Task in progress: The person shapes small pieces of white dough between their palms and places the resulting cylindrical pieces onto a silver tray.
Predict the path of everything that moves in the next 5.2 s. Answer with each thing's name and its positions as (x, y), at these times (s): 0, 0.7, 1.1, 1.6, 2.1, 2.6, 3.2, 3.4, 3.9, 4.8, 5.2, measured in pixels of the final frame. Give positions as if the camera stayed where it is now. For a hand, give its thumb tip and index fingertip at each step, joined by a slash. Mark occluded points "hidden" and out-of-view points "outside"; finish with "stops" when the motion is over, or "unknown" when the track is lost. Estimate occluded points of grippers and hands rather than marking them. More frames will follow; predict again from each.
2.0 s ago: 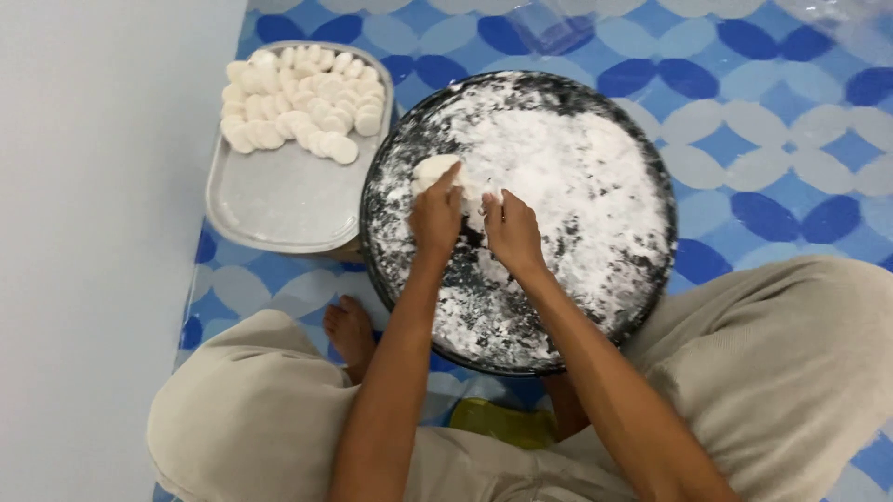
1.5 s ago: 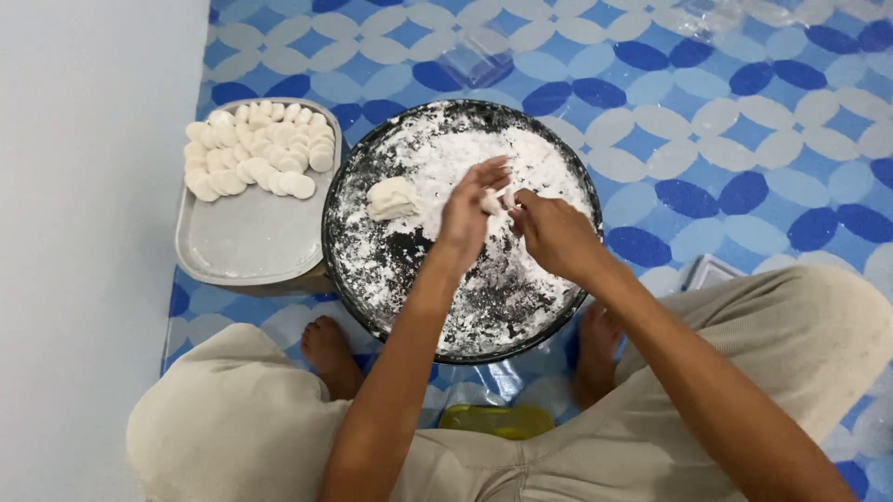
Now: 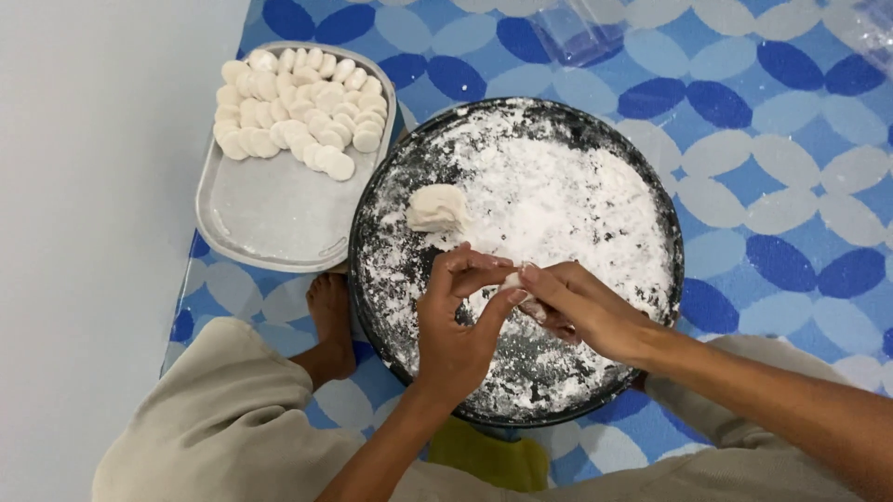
small white dough piece: (518, 287) (523, 277) (519, 277) (530, 258) (536, 250) (520, 242) (513, 250) (506, 253) (513, 247) (536, 295) (554, 283)
left hand: (521, 289)/(490, 274) (518, 273)/(535, 299) (515, 267)/(526, 269) (527, 258)/(524, 242) (548, 255)/(524, 194) (526, 253)/(534, 209) (518, 260)/(529, 204) (523, 315)/(521, 191) (499, 273)/(538, 209) (507, 342)/(580, 272) (551, 302)/(567, 259)
right hand: (529, 265)/(543, 327) (539, 248)/(547, 319) (508, 253)/(560, 321) (535, 247)/(555, 305) (548, 221)/(536, 290) (516, 240)/(517, 281) (504, 249)/(526, 296) (496, 265)/(526, 304) (542, 242)/(512, 292) (527, 307)/(549, 384) (569, 261)/(522, 284)

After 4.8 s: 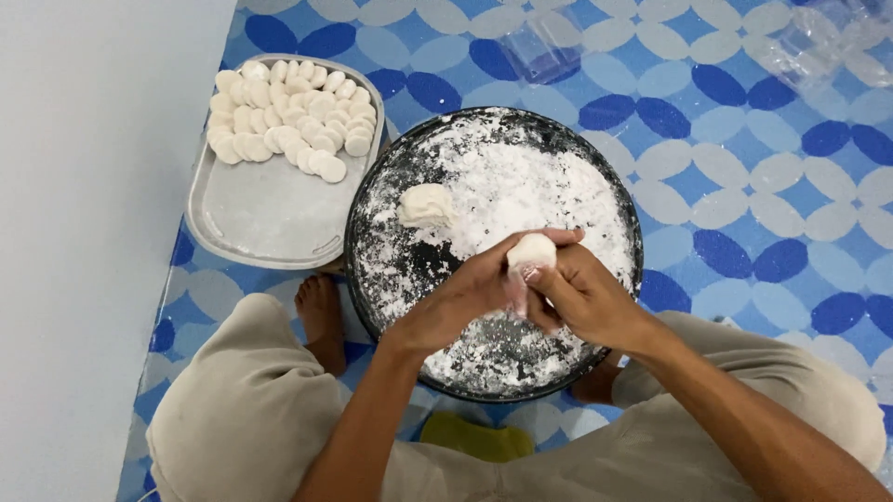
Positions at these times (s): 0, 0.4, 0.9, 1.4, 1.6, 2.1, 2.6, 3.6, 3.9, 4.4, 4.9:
small white dough piece: (532, 255) (542, 252) (547, 254) (555, 271) (554, 279) (511, 265) (509, 263) (538, 264) (522, 277) (529, 289) (557, 253)
left hand: (517, 283)/(566, 236) (543, 263)/(554, 228) (568, 284)/(561, 206) (578, 278)/(581, 248) (573, 284)/(572, 257) (538, 247)/(541, 252) (527, 238)/(521, 267) (520, 244)/(513, 291) (545, 273)/(546, 296) (576, 301)/(568, 317) (565, 284)/(536, 226)
right hand: (524, 269)/(544, 334) (553, 235)/(512, 262) (560, 250)/(531, 274) (596, 251)/(535, 294) (566, 247)/(533, 313) (546, 279)/(542, 307) (515, 298)/(531, 257) (547, 271)/(556, 190) (521, 311)/(508, 246) (541, 288)/(527, 254) (558, 263)/(548, 267)

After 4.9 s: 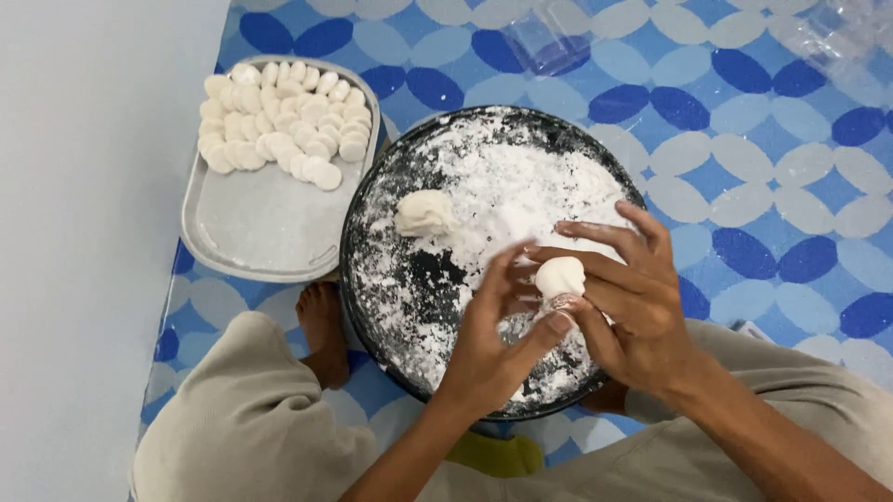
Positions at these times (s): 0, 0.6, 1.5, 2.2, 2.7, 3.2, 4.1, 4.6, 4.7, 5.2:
small white dough piece: (560, 279) (553, 302) (549, 293) (570, 294) (559, 306) (558, 296) (585, 313) (547, 273) (535, 275) (537, 303)
left hand: (567, 317)/(538, 244) (582, 323)/(576, 266) (558, 305)/(564, 277) (581, 334)/(546, 249) (570, 326)/(546, 311) (571, 320)/(540, 274) (584, 327)/(549, 241) (550, 298)/(544, 263) (536, 287)/(539, 259) (543, 302)/(540, 334)
right hand: (560, 293)/(550, 293) (574, 288)/(574, 344) (589, 279)/(553, 334) (588, 266)/(577, 324) (559, 305)/(544, 336) (583, 281)/(536, 326) (580, 272)/(558, 229) (570, 263)/(539, 233) (562, 275)/(529, 234) (513, 318)/(512, 241)

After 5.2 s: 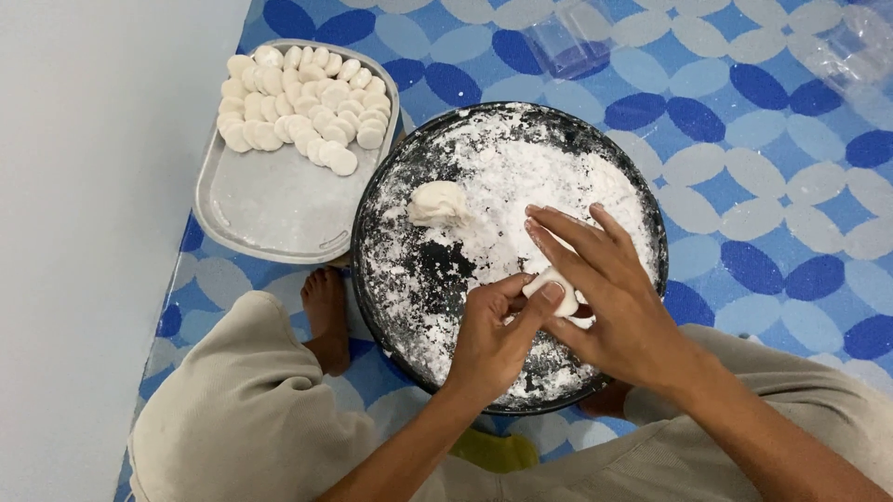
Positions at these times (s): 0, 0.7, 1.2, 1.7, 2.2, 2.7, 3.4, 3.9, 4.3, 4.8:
small white dough piece: (553, 291) (558, 300) (555, 323) (574, 326) (570, 292) (578, 293) (568, 308) (588, 325) (585, 315) (572, 313)
left hand: (559, 290)/(553, 323) (595, 331)/(552, 295) (575, 335)/(572, 336) (589, 348)/(547, 360) (579, 313)/(544, 270) (586, 304)/(578, 287) (575, 325)/(554, 291) (590, 352)/(599, 316) (597, 330)/(572, 343) (582, 332)/(563, 336)
right hand: (526, 307)/(531, 227) (522, 296)/(508, 265) (541, 352)/(529, 244) (570, 352)/(518, 281) (578, 312)/(523, 244) (565, 293)/(558, 228) (543, 302)/(556, 235) (540, 320)/(541, 278) (541, 311)/(556, 241) (569, 328)/(521, 274)

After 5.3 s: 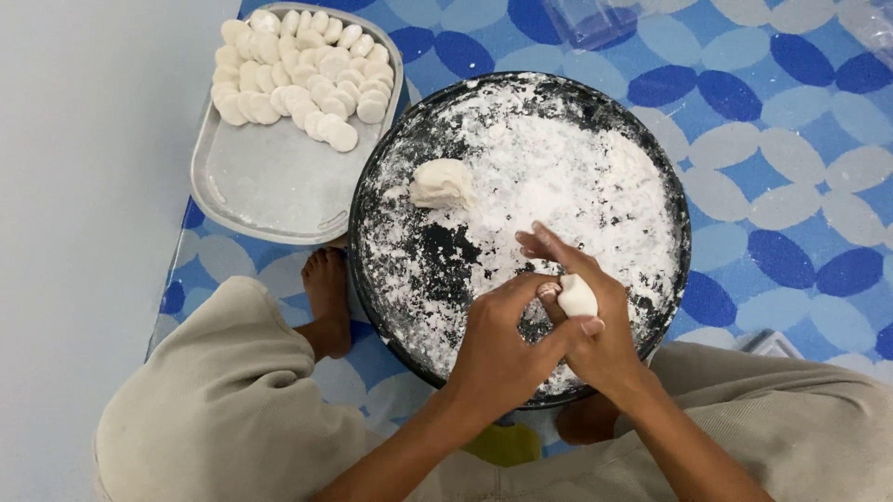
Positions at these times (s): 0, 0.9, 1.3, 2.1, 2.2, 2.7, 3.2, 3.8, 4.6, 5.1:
small white dough piece: (576, 297) (583, 304) (578, 299) (553, 290) (553, 291) (573, 324) (554, 311) (577, 277) (567, 293) (580, 312)
left hand: (590, 323)/(569, 303) (602, 333)/(558, 285) (586, 320)/(590, 320) (571, 308)/(550, 311) (572, 307)/(549, 331) (585, 346)/(569, 338) (563, 329)/(542, 326) (559, 294)/(560, 293) (566, 293)/(585, 300) (585, 311)/(585, 311)
right hand: (542, 288)/(539, 228) (556, 319)/(541, 229) (555, 311)/(532, 242) (549, 289)/(521, 243) (545, 317)/(565, 209) (525, 338)/(518, 280) (519, 341)/(503, 297) (567, 287)/(540, 245) (556, 287)/(550, 244) (545, 311)/(554, 237)

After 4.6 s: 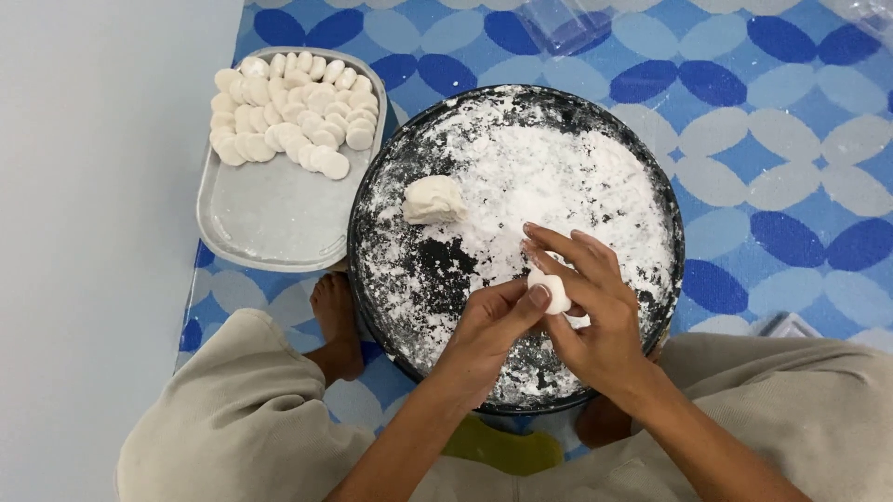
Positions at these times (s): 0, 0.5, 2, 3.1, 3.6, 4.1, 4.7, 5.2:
small white dough piece: (550, 293) (563, 310) (577, 327) (577, 322) (562, 346) (565, 325) (556, 333) (555, 340)
left hand: (548, 293)/(570, 298) (566, 309)/(571, 309) (609, 360)/(549, 365) (594, 341)/(592, 328) (576, 363)/(547, 374) (582, 349)/(567, 336) (578, 352)/(524, 368) (568, 338)/(544, 371)
right hand: (540, 288)/(527, 248) (532, 313)/(528, 240) (533, 325)/(513, 278) (542, 325)/(525, 297) (544, 367)/(502, 299) (569, 352)/(515, 281) (514, 343)/(511, 285) (526, 330)/(510, 271)

